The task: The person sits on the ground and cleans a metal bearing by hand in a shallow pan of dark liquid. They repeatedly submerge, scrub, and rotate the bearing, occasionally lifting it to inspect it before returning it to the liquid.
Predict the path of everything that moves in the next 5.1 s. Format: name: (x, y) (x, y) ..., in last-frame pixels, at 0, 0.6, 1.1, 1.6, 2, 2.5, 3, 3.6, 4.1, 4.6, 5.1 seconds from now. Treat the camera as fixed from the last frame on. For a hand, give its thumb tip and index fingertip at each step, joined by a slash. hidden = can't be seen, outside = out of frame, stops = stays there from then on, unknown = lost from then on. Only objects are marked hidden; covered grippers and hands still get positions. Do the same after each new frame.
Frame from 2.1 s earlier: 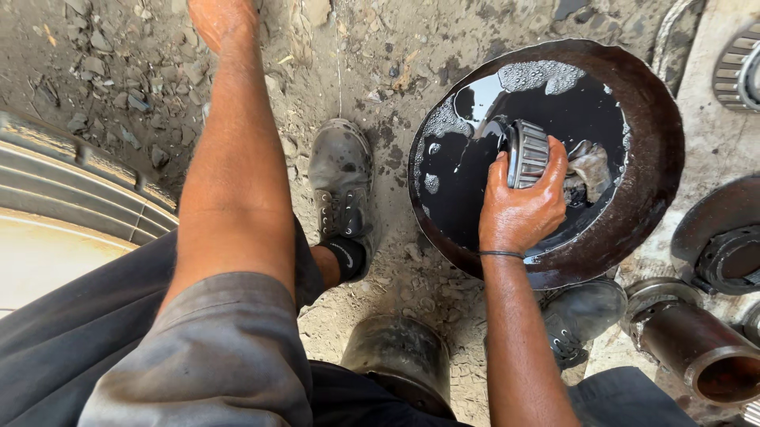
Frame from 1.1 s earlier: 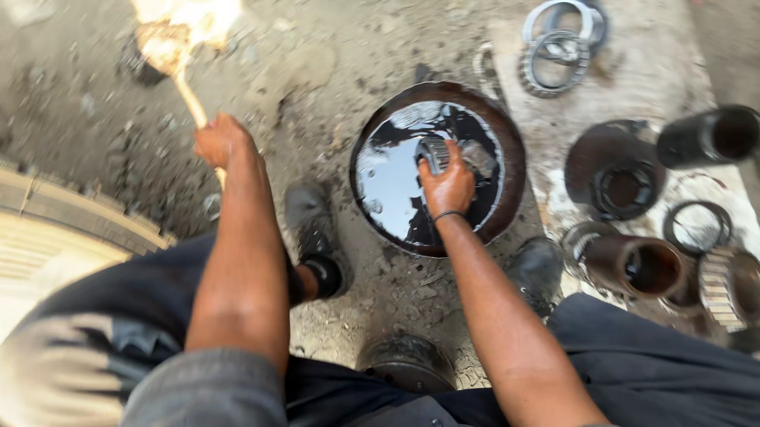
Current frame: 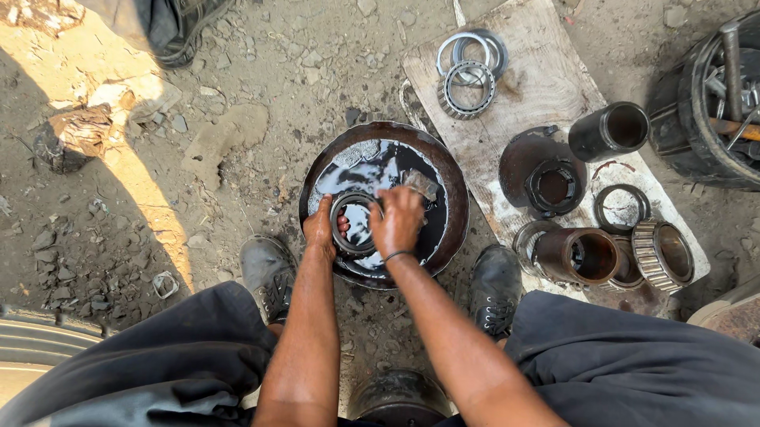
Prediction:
steel tapered roller bearing: (355, 223) (364, 220) (366, 231) (380, 230) (382, 232) (392, 225) (391, 224) (389, 219) (390, 218) (397, 214) (397, 215)
dirty grey-brown rag: (418, 186) (429, 177) (396, 205) (392, 204) (397, 222) (414, 222) (417, 229) (423, 207) (412, 199) (443, 179) (390, 177)
left hand: (328, 193)/(342, 209) (335, 192)/(345, 203) (350, 195)/(364, 199) (350, 208)/(365, 226) (350, 210)/(370, 224) (351, 205)/(367, 213) (353, 207)/(371, 215) (349, 208)/(370, 216) (350, 210)/(373, 218) stops
right hand: (371, 204)/(379, 192) (412, 210)/(415, 187) (371, 213)/(353, 208) (384, 206)/(381, 198) (400, 200)/(403, 198) (396, 213)/(406, 209) (409, 206)/(411, 206) (405, 199)/(412, 197) (395, 192)/(397, 189) (398, 205)/(422, 181) (401, 200)/(384, 185)

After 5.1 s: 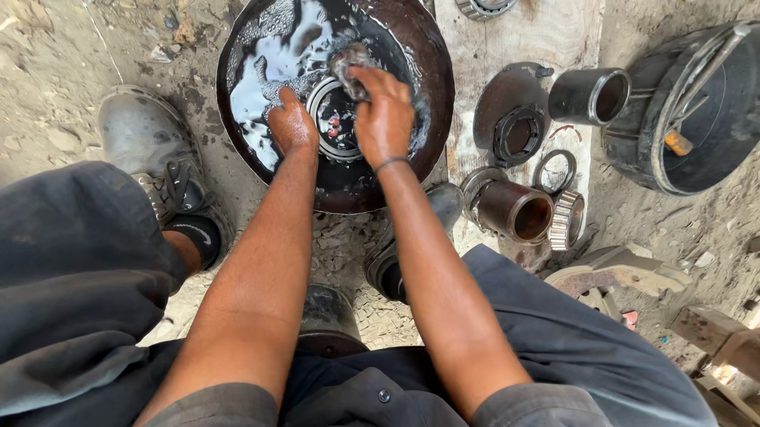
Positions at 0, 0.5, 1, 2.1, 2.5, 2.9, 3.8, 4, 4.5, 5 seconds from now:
steel tapered roller bearing: (338, 119) (340, 101) (344, 99) (349, 103) (342, 101) (343, 99) (344, 97) (348, 95) (345, 97) (325, 103)
dirty grey-brown rag: (350, 66) (379, 103) (385, 99) (369, 131) (364, 125) (363, 104) (373, 138) (377, 114) (373, 112) (357, 145)
left hand: (283, 90)/(300, 117) (311, 57)/(293, 70) (322, 67)/(326, 54) (334, 69)/(343, 59) (330, 76)/(350, 71) (332, 72)/(352, 69) (335, 72)/(351, 68) (333, 73)/(352, 68) (332, 73)/(350, 67) (296, 96)/(287, 74)
right hand: (369, 106)/(356, 78) (370, 113)/(387, 105) (381, 101)/(396, 79) (377, 105)/(382, 101) (365, 93)/(362, 87) (356, 83)/(362, 70) (377, 106)/(379, 106) (364, 83)/(369, 70) (364, 79)/(366, 69) (363, 120)/(369, 118)

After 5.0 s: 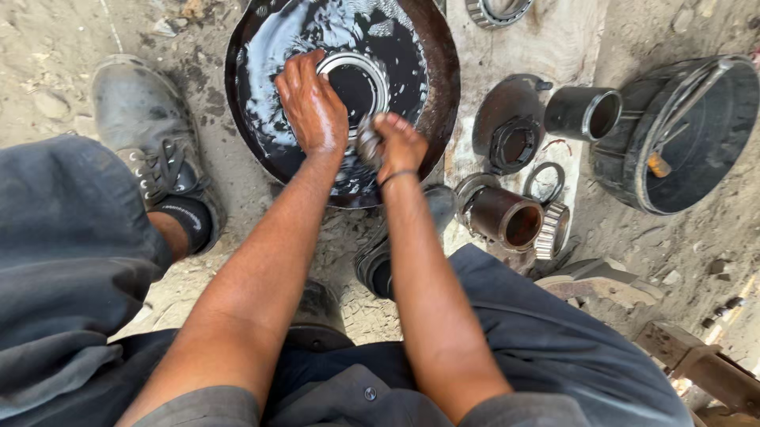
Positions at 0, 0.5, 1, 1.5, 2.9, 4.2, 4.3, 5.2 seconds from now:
steel tapered roller bearing: (351, 94) (359, 89) (359, 90) (352, 105) (362, 103) (441, 195) stops
dirty grey-brown rag: (369, 142) (387, 118) (383, 127) (370, 147) (376, 143) (470, 178) (491, 169) (449, 140)
left hand: (322, 81)/(319, 55) (331, 101)/(347, 41) (326, 96)/(345, 40) (322, 85)/(332, 36) (336, 99)/(356, 56) (566, 153)/(555, 157) (555, 157)/(548, 157) (393, 115)/(405, 128)
right hand: (380, 118)/(386, 118) (389, 76)/(394, 67) (392, 89)/(396, 78) (384, 116)/(390, 114) (386, 114)/(392, 116) (489, 151)/(437, 132) (504, 153)/(457, 128) (485, 145)/(489, 124)

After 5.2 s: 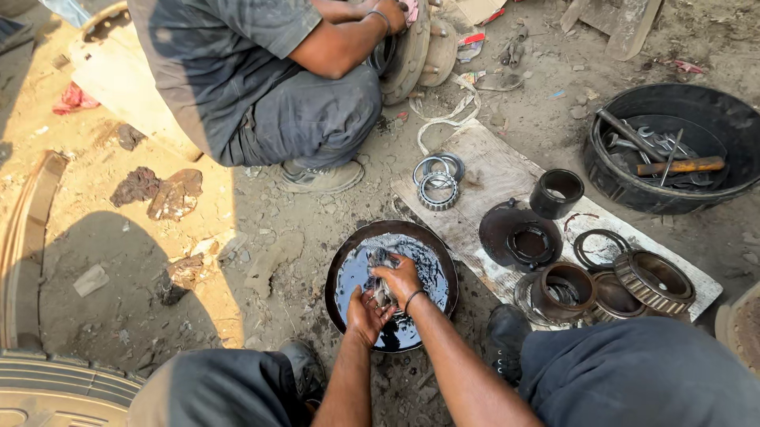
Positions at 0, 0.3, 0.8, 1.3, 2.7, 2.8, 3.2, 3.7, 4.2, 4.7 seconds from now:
steel tapered roller bearing: (393, 302) (393, 302) (381, 296) (388, 304) (383, 312) (382, 310) (370, 307) (360, 312) (381, 310) (361, 316)
dirty grey-brown rag: (382, 276) (360, 281) (361, 318) hidden hidden hidden (391, 327) (368, 293) (395, 278) (374, 289)
left hand: (361, 288)/(377, 288) (369, 281)/(384, 280) (374, 319)/(349, 315) (385, 319)/(358, 326) (381, 290)/(385, 307) (380, 291)/(384, 307) (354, 292)/(370, 301) (348, 302)/(368, 296) (365, 302)/(380, 316) (345, 311)/(361, 304)
right hand: (370, 268)/(374, 259) (344, 277)/(354, 274) (376, 299)/(385, 285) (395, 316)/(402, 299) (399, 335)/(393, 313) (402, 330)/(400, 312) (384, 334)/(384, 327) (347, 312)/(353, 298) (385, 276)/(392, 280) (350, 317)/(358, 299)

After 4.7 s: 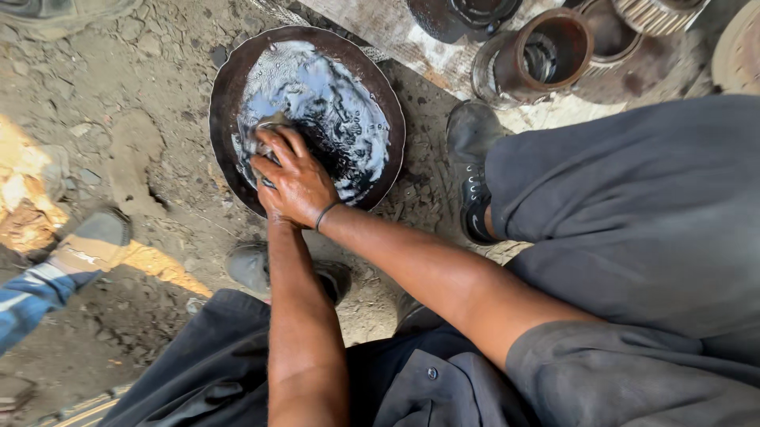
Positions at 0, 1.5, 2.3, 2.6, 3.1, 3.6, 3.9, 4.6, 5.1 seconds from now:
steel tapered roller bearing: (285, 160) (287, 168) (293, 163) (298, 165) (299, 166) (292, 144) (305, 135) (294, 160) (280, 192)
dirty grey-brown rag: (271, 133) (314, 176) (313, 148) (325, 104) (311, 137) (217, 134) (248, 80) (346, 122) (341, 135)
left hand: (265, 164)/(277, 145) (238, 154)/(277, 162) (248, 155)/(284, 162) (253, 154)/(290, 164) (253, 151)/(287, 159) (275, 156)/(283, 148) (276, 149)/(286, 141) (258, 169)/(273, 156) (256, 192)/(276, 175)
right hand: (263, 183)/(257, 158) (327, 180)/(337, 184) (334, 151)/(331, 144) (336, 146)/(306, 113) (296, 113)/(303, 127) (204, 177)/(196, 150) (172, 160)/(189, 141) (247, 199)/(245, 169) (271, 155)/(283, 148)

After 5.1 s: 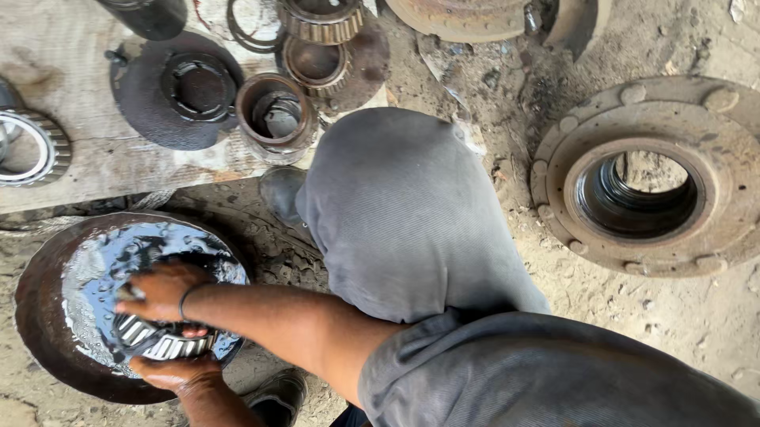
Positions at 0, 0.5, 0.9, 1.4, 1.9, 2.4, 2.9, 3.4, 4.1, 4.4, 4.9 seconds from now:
steel tapered roller bearing: (164, 332) (154, 338) (159, 333) (154, 342) (141, 320) (119, 307) (124, 304) (131, 293) (87, 306) (87, 288) (111, 289)
dirty grey-brown rag: (133, 293) (202, 263) (208, 274) (208, 274) (208, 274) (208, 274) hidden hidden hidden hidden hidden
left hand: (134, 354)/(150, 319) (122, 363)/(148, 340) (118, 360)/(141, 334) (108, 368)/(123, 348) (97, 331)/(125, 310) (73, 332)/(104, 311) (76, 316)/(110, 304) (95, 309)/(124, 288) (90, 306)/(115, 299) (116, 305)/(107, 296) (159, 295)/(132, 290)
right hand: (122, 314)/(137, 293) (176, 316)/(170, 306) (127, 356)/(99, 346) (144, 337)/(141, 317) (119, 345)/(113, 329) (114, 301)/(124, 295) (114, 296)/(135, 293) (108, 283)/(124, 285) (59, 317)/(89, 294) (70, 280)/(83, 239) (112, 269)/(123, 242)

